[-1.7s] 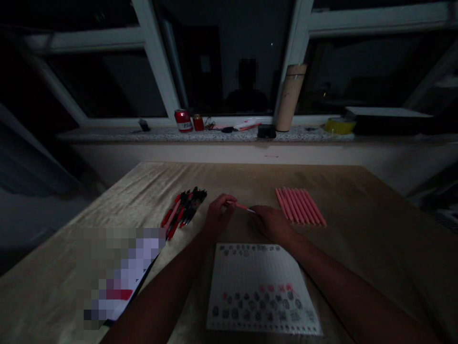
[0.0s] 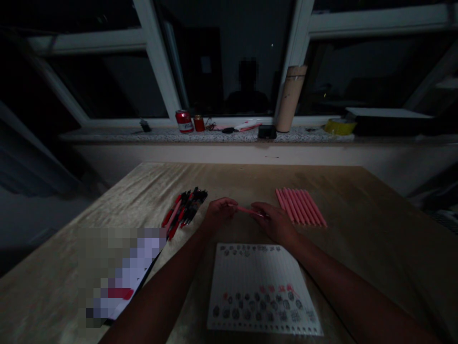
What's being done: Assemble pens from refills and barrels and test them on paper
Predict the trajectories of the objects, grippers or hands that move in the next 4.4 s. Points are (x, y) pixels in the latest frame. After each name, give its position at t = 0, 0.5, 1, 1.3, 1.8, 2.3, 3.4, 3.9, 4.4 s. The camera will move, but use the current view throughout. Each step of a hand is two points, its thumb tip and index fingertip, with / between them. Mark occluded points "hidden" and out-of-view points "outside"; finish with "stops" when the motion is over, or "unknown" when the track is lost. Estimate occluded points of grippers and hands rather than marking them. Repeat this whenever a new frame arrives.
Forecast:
pink pen: (247, 211) (247, 211) (245, 210) (243, 208) (243, 206) stops
left hand: (238, 208)/(237, 206) (239, 209)/(238, 208) (237, 208)/(236, 207) (232, 204)/(232, 204) (230, 202)/(231, 202) (228, 201)/(229, 200) stops

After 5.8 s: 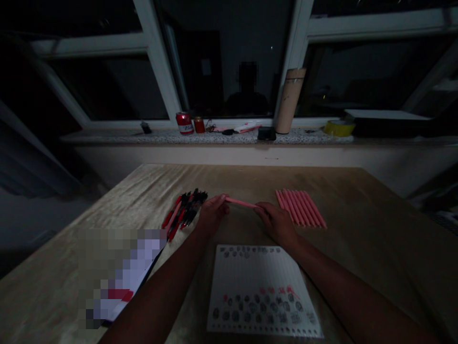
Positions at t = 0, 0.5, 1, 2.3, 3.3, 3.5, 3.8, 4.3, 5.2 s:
pink pen: (243, 203) (243, 205) (243, 206) (255, 204) (254, 204) (254, 204) (255, 204) (255, 205) (263, 218)
left hand: (225, 197)/(228, 199) (227, 199)/(230, 197) (228, 198)/(233, 199) (240, 209)/(240, 206) (235, 204)/(239, 206) (233, 202)/(240, 207) (233, 203)/(238, 206) (232, 204)/(238, 206) (236, 205)/(243, 215)
right hand: (258, 211)/(254, 208) (259, 207)/(257, 218) (256, 213)/(253, 216) (276, 192)/(263, 200) (277, 193)/(268, 199) (278, 192)/(268, 199) (278, 192)/(269, 200) (277, 192)/(269, 200) (256, 212)/(257, 216)

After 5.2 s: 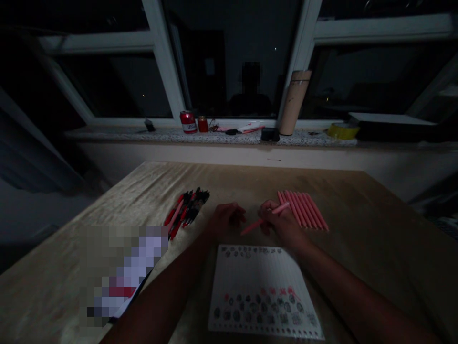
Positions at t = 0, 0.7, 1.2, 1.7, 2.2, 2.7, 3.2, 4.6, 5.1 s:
pink pen: (266, 219) (279, 244) (280, 244) (279, 246) (278, 245) (278, 245) (280, 243) (267, 221) (266, 217)
left hand: (239, 205)/(245, 215) (250, 228)/(250, 230) (250, 228)/(250, 229) (250, 228)/(251, 229) (250, 228)/(250, 228) (249, 227)/(250, 229) (250, 228)/(250, 228) (256, 228)/(254, 228) (263, 238)/(257, 241)
right hand: (259, 212)/(260, 216) (259, 244)/(269, 251) (262, 244)/(271, 251) (261, 245)/(270, 251) (260, 245)/(270, 252) (261, 246)/(270, 252) (262, 244)/(271, 250) (288, 213)/(278, 214) (265, 230)/(264, 236)

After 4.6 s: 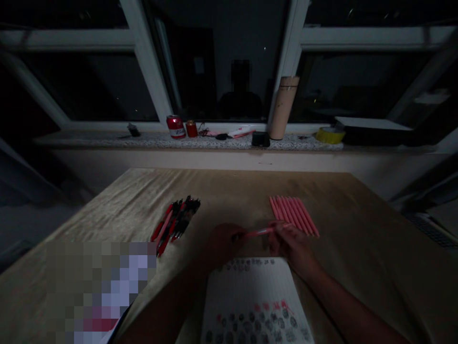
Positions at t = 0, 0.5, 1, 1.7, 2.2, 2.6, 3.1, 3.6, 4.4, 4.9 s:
pink pen: (259, 232) (260, 221) (276, 192) (274, 206) stops
left hand: (248, 240)/(247, 239) (256, 250)/(250, 253) (256, 246)/(254, 247) (252, 245)/(253, 245) stops
right hand: (280, 224)/(270, 226) (258, 243)/(257, 248) (281, 215)/(282, 223) (281, 217)/(283, 222) (281, 218)/(285, 222) (282, 218)/(284, 220) (281, 218)/(286, 223) (281, 218)/(283, 219) (275, 220)/(278, 208) (274, 220)/(277, 210)

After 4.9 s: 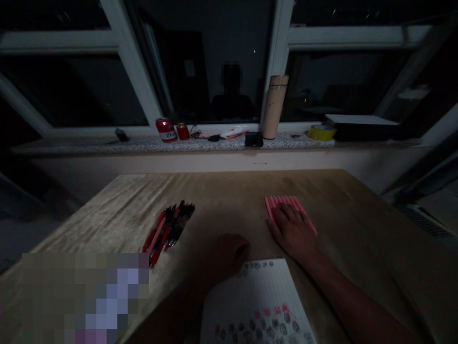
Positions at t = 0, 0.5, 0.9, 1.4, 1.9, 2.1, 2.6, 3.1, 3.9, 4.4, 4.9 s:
pink pen: (157, 235) (157, 235) (157, 235) (157, 235) (166, 228) (170, 225) (181, 217) (242, 206) (249, 211) stops
left hand: (249, 250)/(250, 251) (249, 250)/(249, 252) (249, 250)/(250, 251) (225, 233)/(225, 232) (166, 221)/(162, 227) (165, 223)/(161, 229) (185, 215)/(185, 203) (234, 205)/(232, 205) (239, 218)/(234, 212) (240, 221)/(236, 216) (240, 221)/(237, 218)
right hand: (272, 221)/(274, 210) (271, 219)/(274, 206) (271, 219)/(273, 208) (270, 220)/(270, 215) (265, 229)/(263, 224) (265, 229)/(263, 225) (261, 235)/(257, 232) (253, 206)/(252, 208) (274, 204)/(260, 209) stops

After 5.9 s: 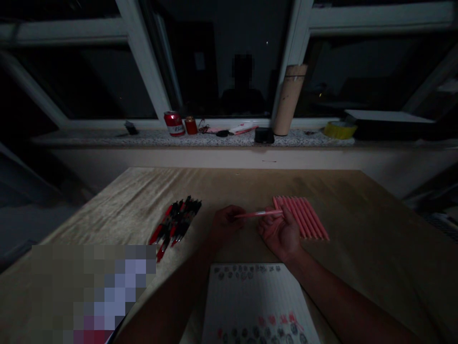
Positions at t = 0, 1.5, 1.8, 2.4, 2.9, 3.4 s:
left hand: (248, 219)/(245, 217) (245, 216)/(245, 212) (247, 219)/(248, 216) (244, 214)/(239, 227) (241, 210)/(235, 228) (243, 210)/(238, 226)
right hand: (285, 204)/(272, 213) (266, 213)/(266, 217) (265, 220)/(263, 223) (264, 221)/(262, 228) (260, 223)/(256, 223) (261, 222)/(255, 220)

